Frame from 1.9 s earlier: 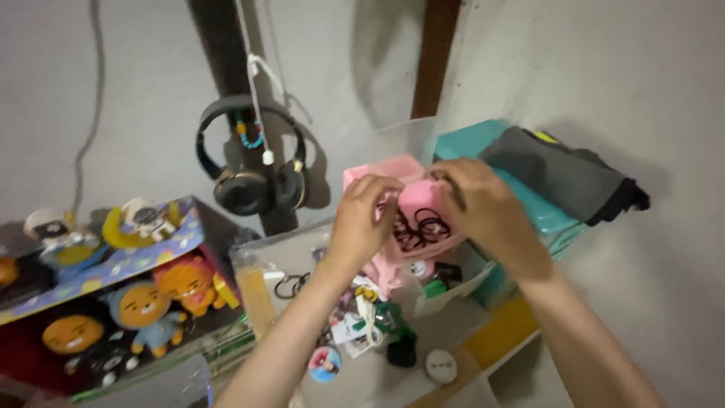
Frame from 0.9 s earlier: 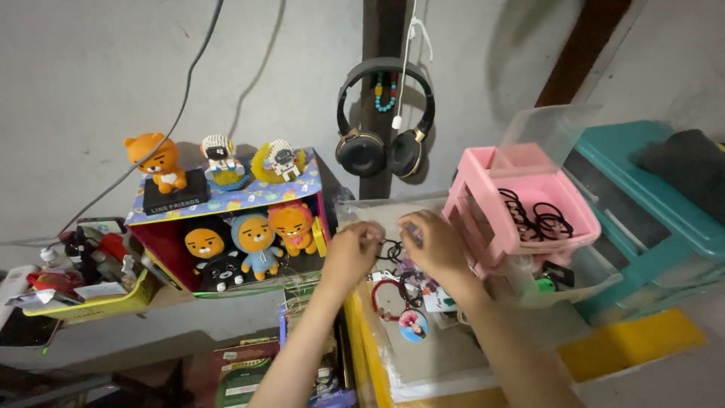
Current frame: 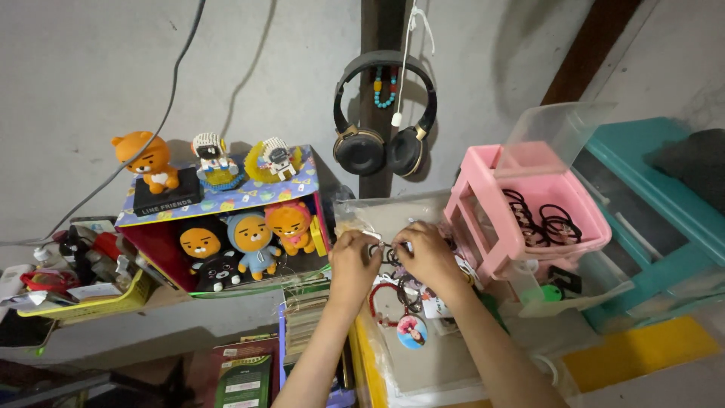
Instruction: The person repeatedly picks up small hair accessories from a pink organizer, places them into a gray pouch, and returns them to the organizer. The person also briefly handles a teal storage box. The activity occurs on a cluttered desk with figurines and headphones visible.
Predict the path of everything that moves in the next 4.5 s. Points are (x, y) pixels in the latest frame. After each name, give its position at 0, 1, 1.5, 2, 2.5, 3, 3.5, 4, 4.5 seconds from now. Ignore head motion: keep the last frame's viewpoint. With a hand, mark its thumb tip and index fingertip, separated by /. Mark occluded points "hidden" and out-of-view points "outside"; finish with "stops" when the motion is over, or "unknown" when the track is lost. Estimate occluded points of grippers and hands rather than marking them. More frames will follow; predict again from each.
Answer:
black hair tie with bead: (386, 252) (388, 239) (387, 241) (381, 239) (381, 228) (474, 219) (597, 191) (581, 188) (573, 197)
left hand: (381, 254)/(378, 246) (380, 246)/(379, 242) (370, 242)/(382, 239) (370, 252)/(373, 244) (369, 242)/(368, 229) (452, 232)/(458, 219) (568, 205)/(584, 196) (574, 197)/(562, 202) (578, 198)/(552, 210)
right hand: (397, 250)/(396, 245) (397, 241)/(395, 236) (397, 241)/(390, 236) (396, 242)/(388, 239) (397, 235)/(389, 228) (492, 227)/(483, 220) (607, 203)/(606, 188) (592, 211)/(579, 190) (595, 212)/(576, 197)

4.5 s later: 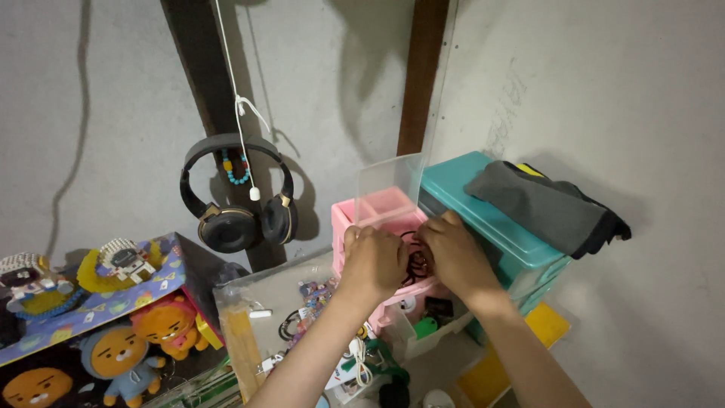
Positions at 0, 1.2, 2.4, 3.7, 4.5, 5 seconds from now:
black hair tie with bead: (278, 382) (278, 382) (278, 382) (263, 376) (271, 364) (270, 368)
left hand: (409, 245)/(397, 258) (303, 256)/(304, 249) (265, 366)/(273, 356) (245, 361)/(264, 358) (270, 368)/(265, 361) (269, 370)/(266, 362)
right hand: (433, 249)/(417, 240) (420, 264)/(395, 248) (289, 377)/(281, 358) (279, 371)/(275, 365) (286, 360)/(286, 359) (285, 359)/(284, 357)

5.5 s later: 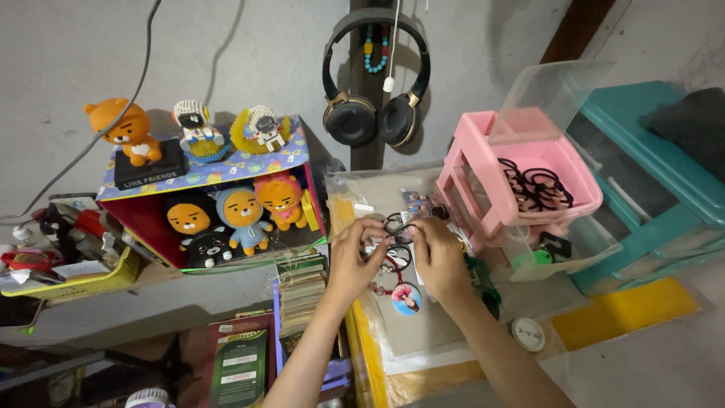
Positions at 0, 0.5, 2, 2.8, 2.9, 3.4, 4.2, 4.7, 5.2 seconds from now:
black hair tie with bead: (398, 235) (404, 237) (391, 241) (432, 224) (441, 228) (551, 194) (569, 137) (561, 142) (559, 149)
left hand: (387, 244)/(382, 228) (397, 252)/(392, 243) (378, 239)/(381, 230) (417, 237)/(418, 221) (428, 242)/(426, 226) (528, 208)/(528, 194) (546, 152)/(555, 144) (544, 158)/(545, 163) (543, 162)/(543, 162)
right hand: (413, 228)/(409, 227) (419, 224)/(417, 224) (401, 236)/(395, 234) (436, 243)/(431, 223) (454, 241)/(453, 221) (581, 201)/(586, 191) (577, 148)/(569, 137) (582, 152)/(564, 149) (579, 146)/(573, 148)

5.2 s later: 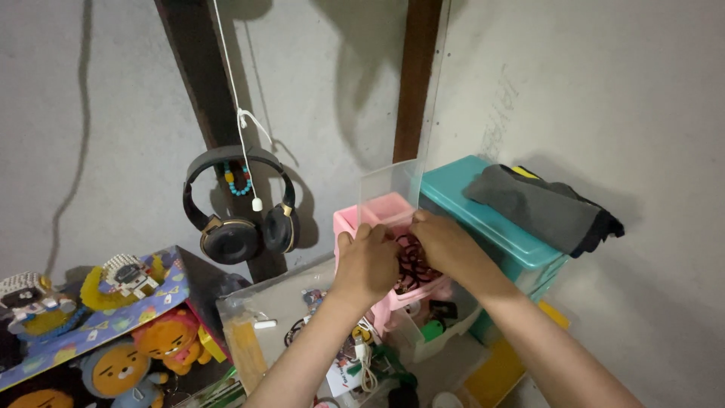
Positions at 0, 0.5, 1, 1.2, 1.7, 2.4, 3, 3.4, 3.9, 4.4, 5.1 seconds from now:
black hair tie with bead: (301, 375) (301, 375) (301, 375) (301, 375) (301, 375) (301, 375) (302, 356) (301, 355) (295, 348) (290, 344) (288, 347)
left hand: (391, 259)/(395, 257) (391, 259)/(398, 251) (313, 286)/(319, 264) (274, 294)/(283, 277) (249, 368)/(252, 347) (260, 376)/(270, 365) (256, 375)/(268, 384) (275, 383)/(271, 379) (280, 379)/(267, 375) (264, 372)/(257, 364) (258, 377)/(257, 364)
right hand: (419, 235)/(417, 236) (417, 242)/(405, 232) (400, 255)/(390, 227) (350, 294)/(339, 265) (278, 380)/(269, 365) (288, 385)/(280, 379) (298, 361)/(290, 355) (298, 362)/(292, 354) (285, 378)/(279, 355) (288, 372)/(278, 355) (278, 376)/(279, 371)

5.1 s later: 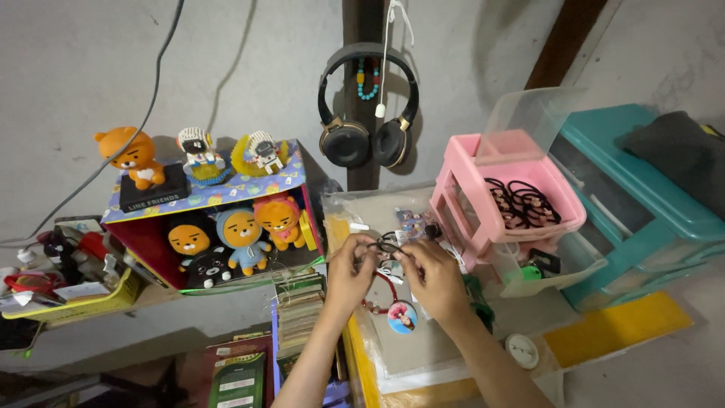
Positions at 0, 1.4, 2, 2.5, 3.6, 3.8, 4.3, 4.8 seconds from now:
black hair tie with bead: (386, 246) (463, 233) (548, 182) (534, 165) (535, 177) (532, 182) hidden hidden
left hand: (373, 255)/(374, 244) (442, 236)/(443, 225) (541, 187)/(531, 177) (529, 168)/(528, 165) (525, 165)/(521, 175) (524, 170)/(519, 176) (486, 160)/(493, 150) (377, 202)/(383, 195)
right hand: (398, 256)/(399, 252) (492, 243)/(489, 244) (591, 189)/(594, 175) (560, 174)/(561, 162) (551, 160)/(564, 175) (551, 161)/(560, 171) (593, 138)/(582, 129) (426, 194)/(413, 176)

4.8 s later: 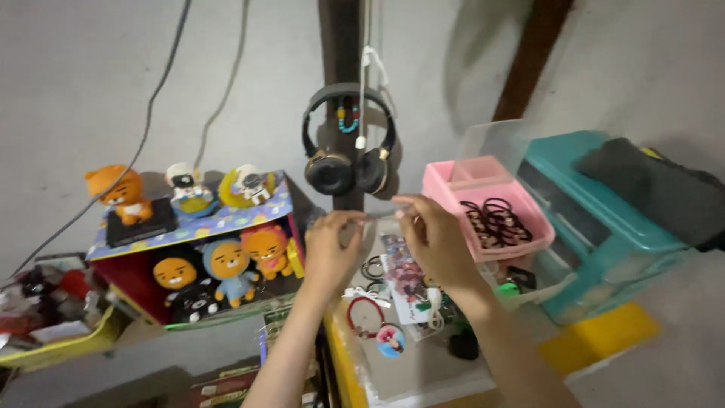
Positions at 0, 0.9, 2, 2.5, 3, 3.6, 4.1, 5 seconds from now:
black hair tie with bead: (374, 266) (371, 264) (368, 254) (369, 255) (369, 253) (353, 239) (355, 225) (482, 195)
left hand: (360, 229)/(365, 221) (357, 258)/(363, 252) (353, 247)/(359, 250) (360, 257)/(360, 253) (360, 262)/(361, 253) (349, 256)/(348, 250) (355, 242)/(356, 235) (499, 214)/(494, 211)
right hand: (404, 220)/(391, 203) (373, 262)/(370, 256) (372, 250)/(370, 244) (375, 249)/(368, 244) (363, 256)/(358, 243) (365, 253)/(362, 236) (366, 242)/(359, 229) (511, 212)/(507, 205)

